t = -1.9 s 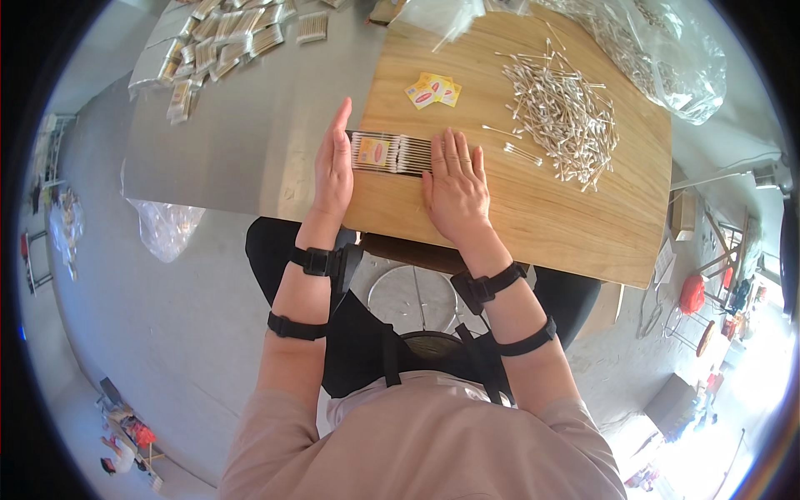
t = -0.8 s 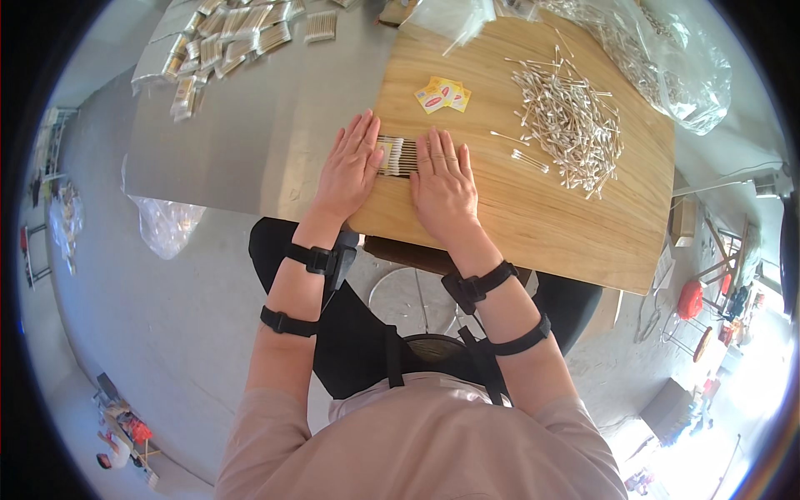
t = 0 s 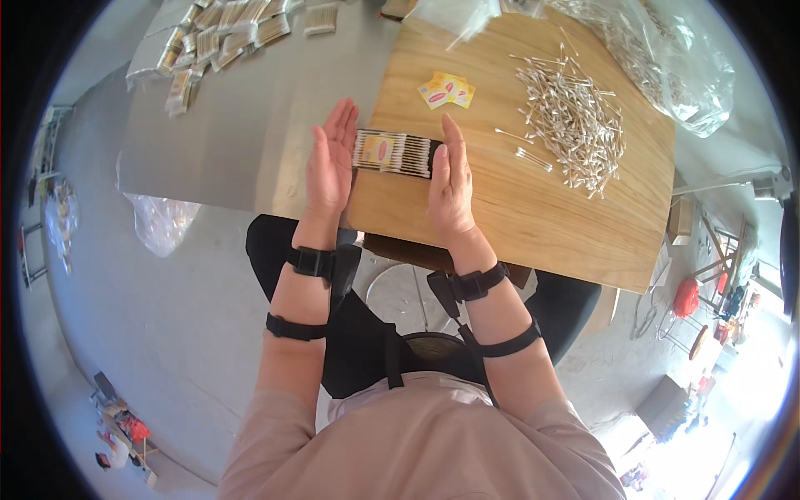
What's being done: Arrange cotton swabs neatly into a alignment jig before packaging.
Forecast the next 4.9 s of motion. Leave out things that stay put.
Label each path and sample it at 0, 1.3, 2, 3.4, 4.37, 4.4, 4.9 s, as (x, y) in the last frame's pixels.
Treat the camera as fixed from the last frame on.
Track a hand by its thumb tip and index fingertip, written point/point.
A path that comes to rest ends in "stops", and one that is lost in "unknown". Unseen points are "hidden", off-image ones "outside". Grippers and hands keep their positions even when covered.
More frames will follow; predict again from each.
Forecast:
row of cotton swabs: (534, 159) (534, 159) (534, 159) (534, 159) (521, 180) (521, 180) (514, 192)
left hand: (311, 122)/(346, 100) (314, 117)/(356, 96) (326, 121)/(369, 99) (386, 172)/(404, 119) (496, 177)/(507, 159) (494, 180)/(505, 164) (487, 189)/(495, 165)
right hand: (437, 150)/(448, 120) (415, 141)/(420, 114) (399, 143)/(412, 114) (458, 165)/(467, 138) (507, 191)/(518, 166) (505, 194)/(516, 169) (547, 183)/(550, 170)

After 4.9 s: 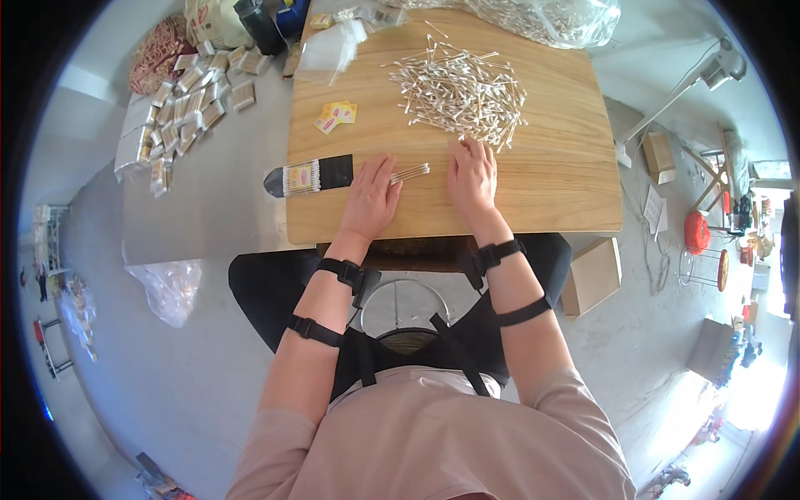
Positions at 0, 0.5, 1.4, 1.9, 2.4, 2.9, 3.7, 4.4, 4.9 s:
right hand: (455, 157)/(452, 145) (440, 148)/(440, 145) (439, 133)/(442, 132) (414, 149)/(413, 147) (410, 138)/(410, 137) (434, 155)/(429, 152) (433, 148)/(433, 144) (416, 142)/(418, 139) (429, 132)/(436, 128)

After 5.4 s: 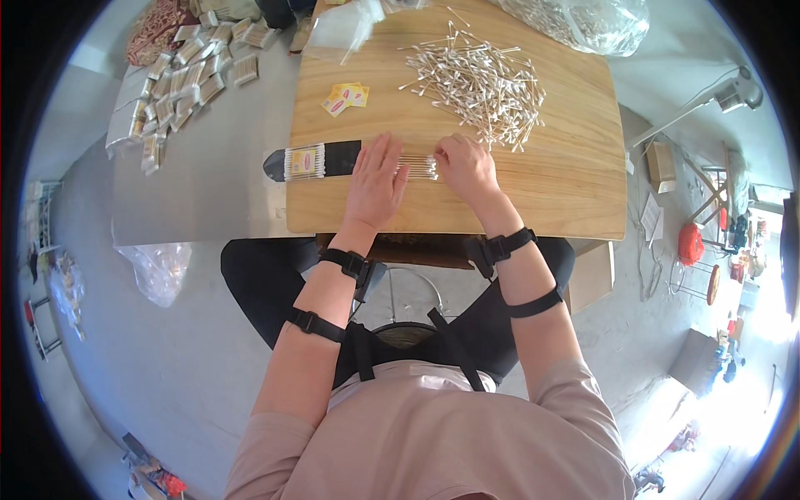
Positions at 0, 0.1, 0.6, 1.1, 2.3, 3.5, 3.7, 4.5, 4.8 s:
left hand: (405, 167)/(398, 142) (407, 167)/(399, 140) (406, 169)/(399, 153) (404, 167)/(397, 148) (402, 165)/(392, 136) (407, 166)/(399, 147) (406, 169)/(398, 149) (374, 145)/(380, 127) (362, 146)/(369, 123)
right hand: (439, 157)/(441, 153) (446, 155)/(452, 151) (474, 151)/(483, 142) (470, 162)/(473, 158) (428, 134)/(430, 136) (436, 126)/(436, 124) (447, 130)/(449, 128) (426, 146)/(420, 131) (457, 143)/(441, 130)

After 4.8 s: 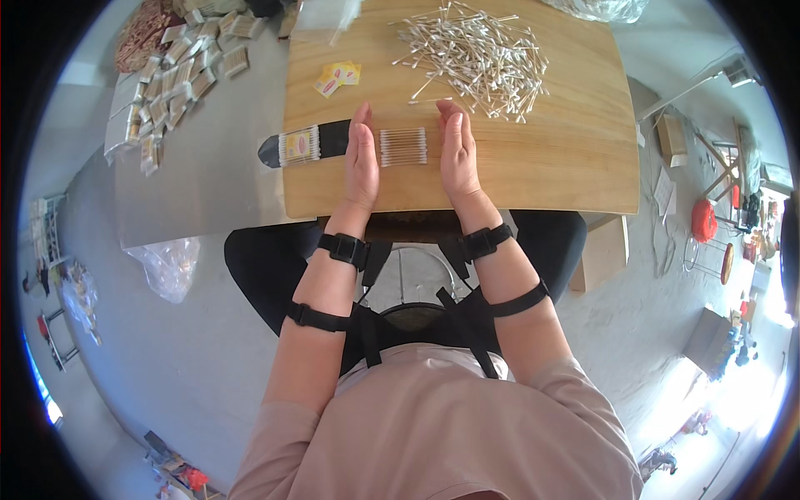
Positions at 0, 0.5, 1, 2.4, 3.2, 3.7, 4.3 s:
row of cotton swabs: (404, 146) (406, 144) hidden hidden (409, 140) (409, 142) (355, 138)
left hand: (356, 125)/(364, 102) (399, 143)/(388, 111) unknown
right hand: (456, 115)/(439, 104) (452, 132)/(445, 135) (438, 149)/(433, 160) (435, 142)/(430, 144) (417, 160)/(419, 126) (415, 159)/(418, 126) (377, 152)/(375, 119)

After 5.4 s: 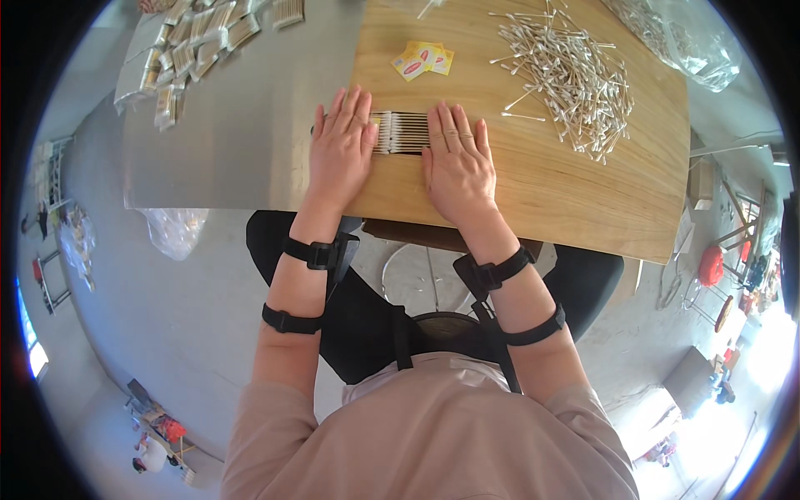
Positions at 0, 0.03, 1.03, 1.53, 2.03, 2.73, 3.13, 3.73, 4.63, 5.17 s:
clear swab packet with yellow label: (375, 131) (374, 131) (372, 132) (372, 132) (355, 132) stops
left hand: (372, 126)/(370, 93) (370, 125)/(367, 93) (371, 126)/(366, 96) (368, 126)/(369, 95) (299, 109)/(329, 84) (274, 111)/(323, 84) (258, 119)/(303, 86) (256, 116)/(298, 95) (307, 131)/(295, 88) (283, 131)/(289, 97)

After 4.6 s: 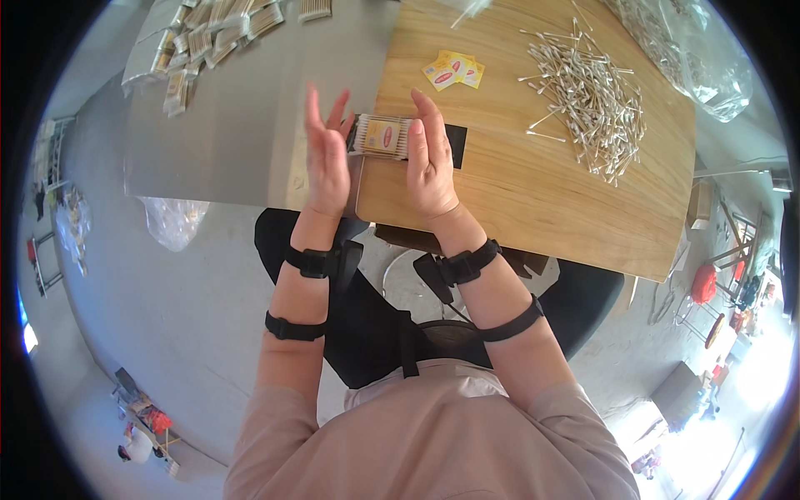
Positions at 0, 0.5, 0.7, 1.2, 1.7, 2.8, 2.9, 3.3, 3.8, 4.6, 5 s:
left hand: (336, 132)/(323, 85) (309, 129)/(313, 94) (316, 129)/(318, 93) (311, 151)/(310, 116) (311, 149)/(309, 119) (320, 110)/(343, 82) (317, 107)/(345, 79) (321, 104)/(356, 82) (385, 162)/(405, 106) (382, 151)/(399, 109) (317, 104)/(339, 81)
right hand: (411, 126)/(415, 96) (416, 127)/(419, 99) (416, 125)/(415, 97) (415, 135)/(421, 105) (411, 136)/(418, 106) (426, 130)/(428, 102) (421, 130)/(423, 102) (407, 130)/(409, 101) (435, 160)/(449, 123) (376, 167)/(404, 118) (381, 170)/(413, 117)

